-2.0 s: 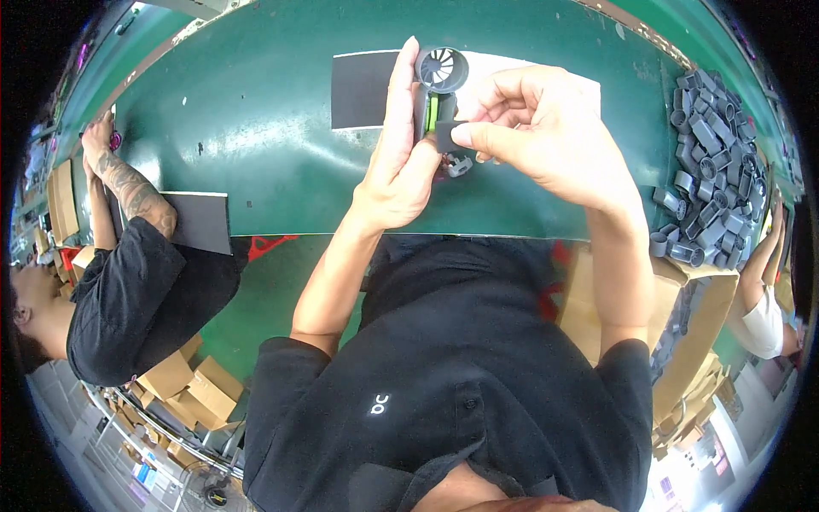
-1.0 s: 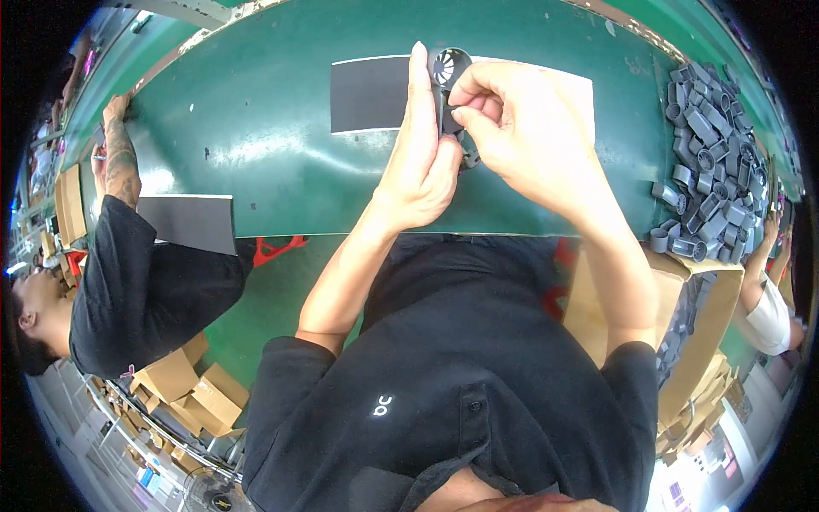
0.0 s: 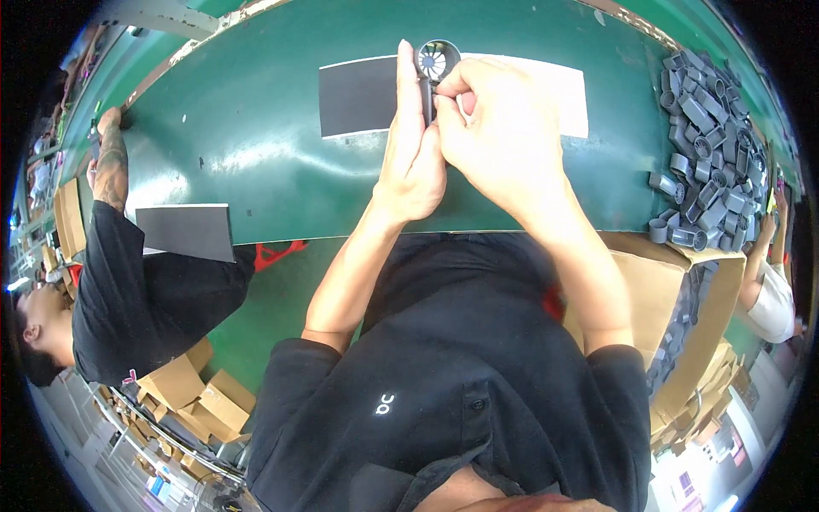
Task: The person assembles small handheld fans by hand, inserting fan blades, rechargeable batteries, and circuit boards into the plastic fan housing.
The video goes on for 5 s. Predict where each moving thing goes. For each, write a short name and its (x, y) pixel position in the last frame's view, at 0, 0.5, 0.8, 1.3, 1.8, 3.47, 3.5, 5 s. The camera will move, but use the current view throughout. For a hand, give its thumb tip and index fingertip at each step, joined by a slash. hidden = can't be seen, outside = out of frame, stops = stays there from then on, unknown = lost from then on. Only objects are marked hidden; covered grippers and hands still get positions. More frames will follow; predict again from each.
gray plastic fan housing: (431, 79) (422, 77) (455, 75) (473, 83) (458, 93) (471, 122) (471, 121) (521, 142)
magenta fan motor and circuit board assembly: hidden hidden hidden (490, 163) (481, 161) (521, 124) (519, 123) (534, 168)
small black foam pad: (439, 107) (450, 103) (457, 101) (470, 106) hidden hidden hidden hidden
left hand: (445, 116)/(405, 46) (446, 108)/(393, 43) (452, 125)/(421, 32) (464, 123)/(432, 38) (455, 129)/(429, 57) (471, 177)/(458, 71) (473, 177)/(462, 71) (514, 195)/(505, 122)
right hand: (450, 100)/(460, 102) (442, 104)/(443, 92) (461, 123)/(466, 89) (487, 109)/(510, 41) (458, 105)/(452, 72) (532, 139)/(544, 73) (530, 140)/(538, 74) (574, 75)/(523, 97)

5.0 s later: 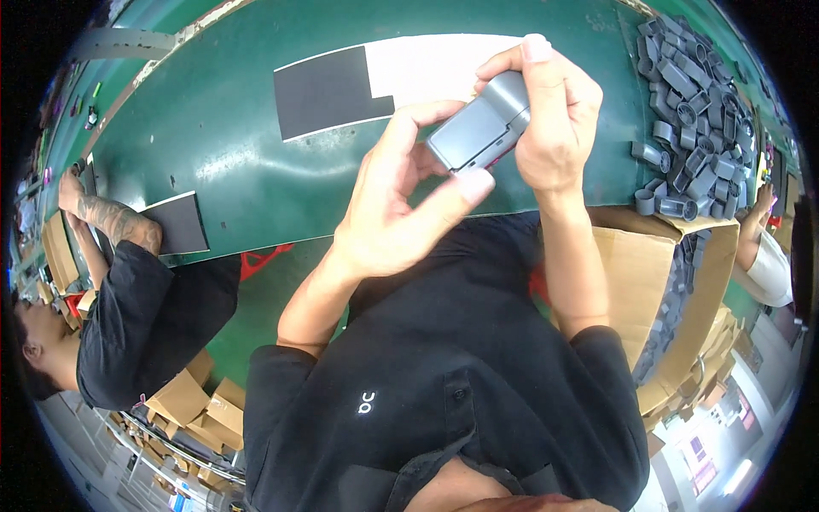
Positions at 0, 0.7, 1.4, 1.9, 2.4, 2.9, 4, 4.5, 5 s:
gray plastic fan housing: (480, 123) (471, 131) (420, 99) (418, 93) (431, 128) (425, 88) outside outside outside
magenta fan motor and circuit board assembly: (496, 148) (485, 155) (396, 93) (394, 85) (444, 125) (397, 72) outside outside outside
left hand: (477, 180)/(462, 103) (477, 187)/(459, 106) (398, 120)/(431, 88) (378, 113)/(426, 81) (457, 180)/(438, 106) (380, 117)/(443, 92) outside outside outside
right hand: (530, 44)/(479, 74) (500, 53)/(491, 85) (554, 43)/(507, 42) (532, 41)/(481, 48) (437, 17)/(437, 66) (525, 0)/(455, 36) outside/(533, 5) outside unknown

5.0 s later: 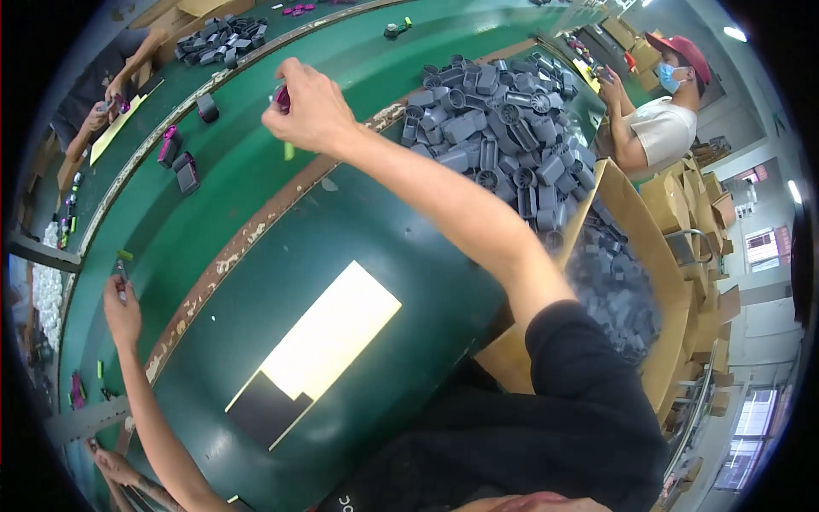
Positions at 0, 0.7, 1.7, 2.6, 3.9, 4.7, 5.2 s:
gray plastic fan housing: hidden hidden (499, 240) (338, 369) (335, 400) (317, 413) (328, 414)
magenta fan motor and circuit board assembly: (282, 99) (398, 316) (445, 329) (380, 426) (375, 425) (366, 400) hidden
green rechargeable battery: (289, 150) hidden (399, 356) (367, 369) (370, 382) (357, 375) (369, 378)
fan motor and circuit board assembly with green battery: (120, 274) (202, 399) stops
left hand: (124, 283)/(119, 279) (210, 407)/(189, 392) (466, 242)/(456, 220) (343, 385)/(329, 350) (343, 396)/(329, 357) (356, 388)/(337, 384) (368, 388)/(352, 380)
right hand: (278, 107)/(284, 78) (390, 313)/(384, 288) (419, 356)/(418, 350) (375, 377)/(370, 367) (383, 390)/(373, 379) (386, 384)/(385, 380) (377, 380)/(378, 374)

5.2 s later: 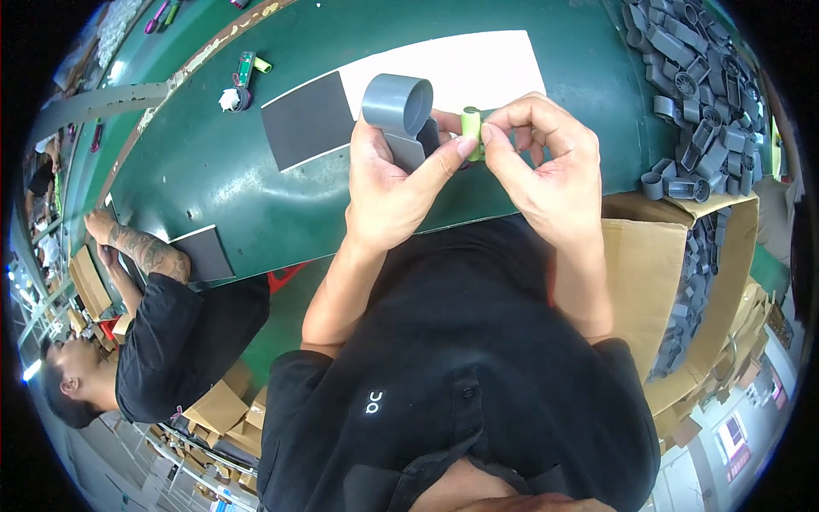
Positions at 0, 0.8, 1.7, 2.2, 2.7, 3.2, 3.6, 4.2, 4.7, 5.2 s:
gray plastic fan housing: (402, 122) (442, 105) (444, 99) (454, 102) (453, 101) (442, 106) (379, 130) (327, 136) (327, 132) (341, 131)
magenta fan motor and circuit board assembly: hidden hidden hidden hidden hidden hidden (415, 185) (386, 194) (387, 193) (390, 187)
green rechargeable battery: (471, 133) (449, 139) (451, 120) (452, 118) (447, 114) (438, 120) (382, 149) (338, 148) (340, 145) (352, 145)
small black foam pad: (363, 128) (363, 128) (363, 128) (363, 128) (363, 128) (363, 128) (362, 129) (360, 131) (359, 133) (359, 156)
left hand: (467, 136)/(453, 117) (429, 118)/(440, 88) (457, 141)/(400, 58) (461, 139)/(420, 58) (447, 137)/(423, 56) (431, 152)/(406, 67) (384, 165)/(355, 98) (344, 162)/(308, 118) (349, 158)/(306, 118) (361, 161)/(312, 110)
right hand: (484, 136)/(491, 131) (468, 143)/(473, 140) (466, 129)/(477, 122) (462, 136)/(475, 134) (457, 156)/(455, 127) (467, 180)/(441, 136) (471, 128)/(446, 112) (380, 134)/(376, 119) (385, 131)/(382, 122) (388, 145)/(394, 139)

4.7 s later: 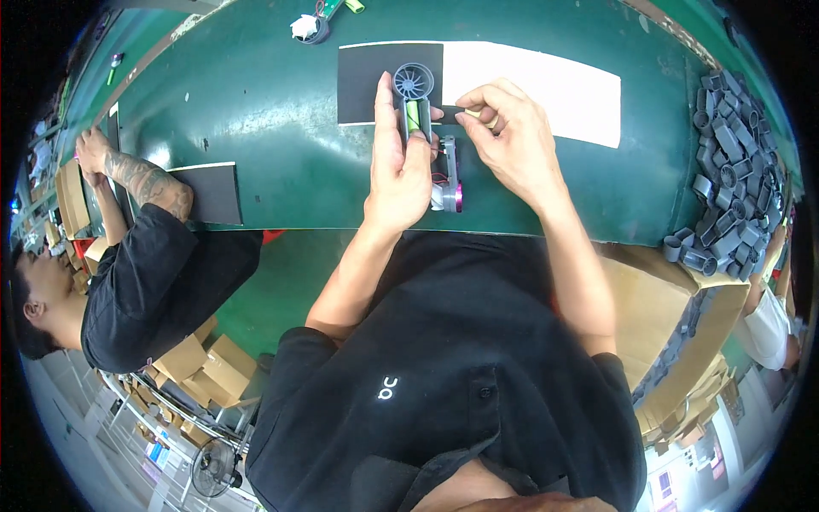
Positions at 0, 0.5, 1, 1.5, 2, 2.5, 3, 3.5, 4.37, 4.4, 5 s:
gray plastic fan housing: (413, 100) (440, 105) (470, 113) (470, 110) (470, 102) (457, 94) (480, 115) (463, 148) (474, 179) (475, 180) (465, 186)
magenta fan motor and circuit board assembly: (448, 182) (462, 179) (492, 177) (494, 182) (491, 185) (479, 175) (496, 195) hidden hidden hidden (497, 229)
green rechargeable battery: (413, 116) (435, 123) (469, 128) (469, 125) (471, 132) (473, 139) (475, 148) hidden hidden hidden (460, 229)
small black foam pad: (450, 114) (477, 145) (480, 158) (481, 153) (477, 144) (467, 128) (481, 151) hidden hidden hidden (460, 236)
left hand: (419, 133)/(385, 76) (439, 143)/(406, 71) (460, 166)/(445, 77) (476, 166)/(436, 87) (468, 144)/(438, 72) (460, 131)/(434, 57) (470, 192)/(440, 73) (466, 191)/(431, 108) (465, 230)/(447, 134) (467, 237)/(451, 126) (443, 252)/(421, 112)
right hand: (466, 120)/(466, 110) (491, 141)/(496, 136) (496, 153)/(493, 148) (491, 141)/(493, 134) (485, 129)/(485, 124) (476, 136)/(472, 118) (537, 156)/(557, 81) (475, 175)/(475, 127) (469, 209)/(490, 149) (469, 214)/(496, 142) (520, 224)/(476, 217)

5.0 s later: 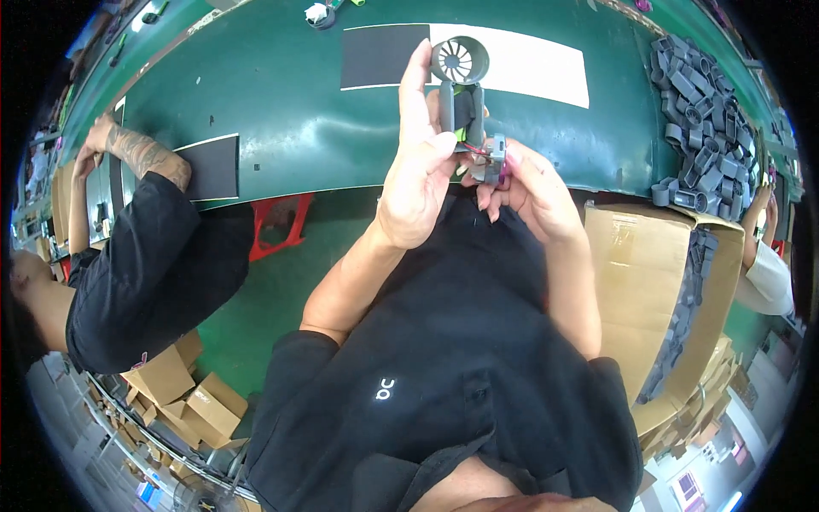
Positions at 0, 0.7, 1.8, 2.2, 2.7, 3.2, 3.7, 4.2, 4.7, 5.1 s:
gray plastic fan housing: (461, 86) (480, 100) (472, 83) (459, 61) (444, 44) (467, 44) (529, 60) (534, 64) (519, 54) (513, 62)
magenta fan motor and circuit board assembly: (493, 161) (523, 123) (502, 81) (489, 58) (465, 49) (487, 52) (548, 72) (555, 75) (508, 40) (499, 44)
small black foam pad: (463, 109) (480, 119) hidden hidden hidden hidden hidden hidden hidden hidden
left hand: (450, 127)/(419, 47) (473, 133)/(462, 65) (466, 104)/(458, 44) (459, 89)/(451, 34) (433, 71)/(439, 46) (476, 84)/(451, 39) (528, 93)/(512, 44) (533, 93)/(517, 44) (495, 52)/(531, 80) (477, 46)/(531, 74)
right hand: (513, 149)/(471, 156) (525, 149)/(541, 87) (500, 92)/(502, 42) (483, 68)/(482, 26) outside/(446, 18) outside/(472, 13) (578, 19)/(539, 33) (569, 20)/(540, 37) outside/(514, 32) outside/(510, 49)

